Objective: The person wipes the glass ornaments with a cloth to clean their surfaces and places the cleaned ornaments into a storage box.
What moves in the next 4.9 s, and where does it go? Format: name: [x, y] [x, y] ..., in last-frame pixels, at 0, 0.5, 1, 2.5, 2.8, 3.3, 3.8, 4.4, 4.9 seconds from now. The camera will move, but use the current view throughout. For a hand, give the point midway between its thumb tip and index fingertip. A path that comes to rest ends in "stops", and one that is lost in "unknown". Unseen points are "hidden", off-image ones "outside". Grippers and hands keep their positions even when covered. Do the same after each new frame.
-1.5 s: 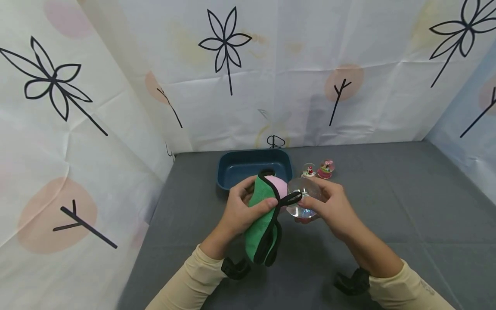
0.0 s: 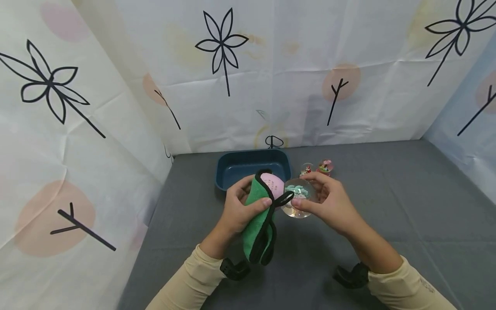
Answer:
green cloth with black trim: [260, 219] [258, 218] [259, 219] [246, 204] [241, 200] [235, 199] [234, 197] [235, 198] [238, 199]
large snow globe with pale pink base: [290, 194] [286, 191] [288, 195] [305, 175] [303, 165] [279, 156] [269, 156] [265, 163] [266, 162]
left hand: [267, 187] [262, 185] [266, 188] [249, 176] [241, 173] [233, 172] [230, 171] [232, 171] [236, 172]
right hand: [295, 192] [288, 195] [291, 202] [314, 173] [313, 164] [287, 150] [270, 149] [263, 154] [267, 152]

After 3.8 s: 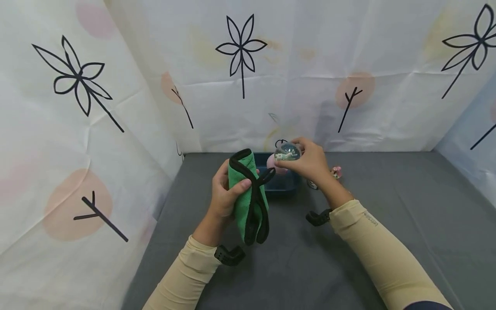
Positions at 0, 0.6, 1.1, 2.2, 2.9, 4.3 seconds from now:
green cloth with black trim: [250, 196] [250, 197] [253, 199] [255, 201] [256, 202] [260, 204]
left hand: [247, 170] [249, 170] [253, 172] [255, 173] [256, 174] [260, 177]
right hand: [283, 152] [275, 157] [280, 155] [342, 180] [345, 196] [341, 204]

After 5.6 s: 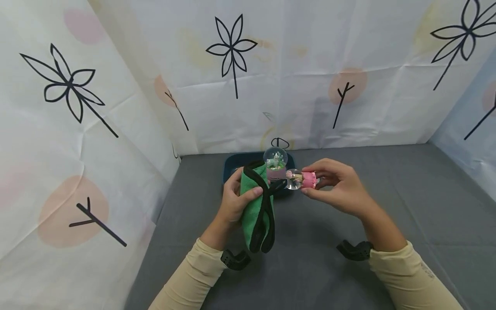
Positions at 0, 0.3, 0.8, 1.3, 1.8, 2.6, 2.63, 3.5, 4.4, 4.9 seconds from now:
small snow globe with bright pink base: [301, 180] [286, 180] [279, 185] [275, 186] [275, 189] [275, 186] [275, 186] [276, 187] [278, 187] [285, 185]
left hand: [260, 177] [265, 181] [268, 183] [267, 186] [267, 187] [264, 185] [264, 185] [266, 187] [269, 188] [264, 184]
right hand: [304, 184] [290, 187] [284, 190] [280, 192] [283, 195] [281, 190] [281, 190] [284, 189] [284, 194] [288, 179]

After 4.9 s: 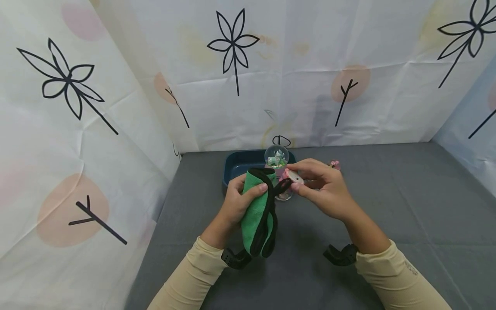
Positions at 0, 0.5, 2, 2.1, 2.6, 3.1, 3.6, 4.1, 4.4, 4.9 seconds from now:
right hand: [290, 178] [294, 176] [285, 192] [285, 191] [284, 192] [286, 191] stops

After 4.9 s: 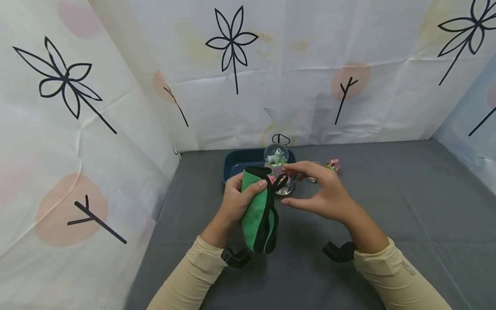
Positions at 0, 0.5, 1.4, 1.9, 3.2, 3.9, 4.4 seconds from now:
green cloth with black trim: [259, 210] [260, 210] [258, 209] [262, 210] [249, 201] stops
small snow globe with bright pink base: [283, 183] [283, 184] [282, 186] [282, 187] [289, 170] [286, 175] [286, 176]
left hand: [264, 181] [265, 183] [263, 181] [266, 183] [248, 176] stops
right hand: [284, 187] [282, 189] [286, 191] [287, 186] [291, 164] [284, 174] [283, 175]

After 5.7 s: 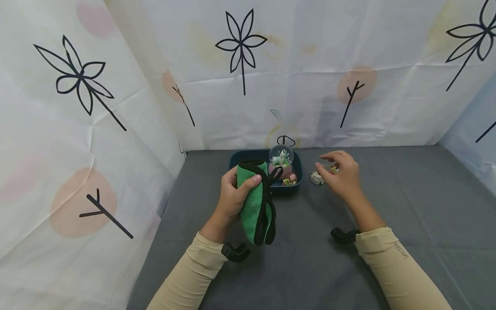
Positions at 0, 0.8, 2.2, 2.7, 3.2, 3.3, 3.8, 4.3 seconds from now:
small snow globe with bright pink base: [335, 170] [335, 170] [337, 170] [340, 166] [345, 151] [339, 151] [311, 158] [289, 180]
right hand: [319, 162] [338, 160] [335, 170] [340, 167] [346, 150] [343, 149] [316, 162] [292, 184]

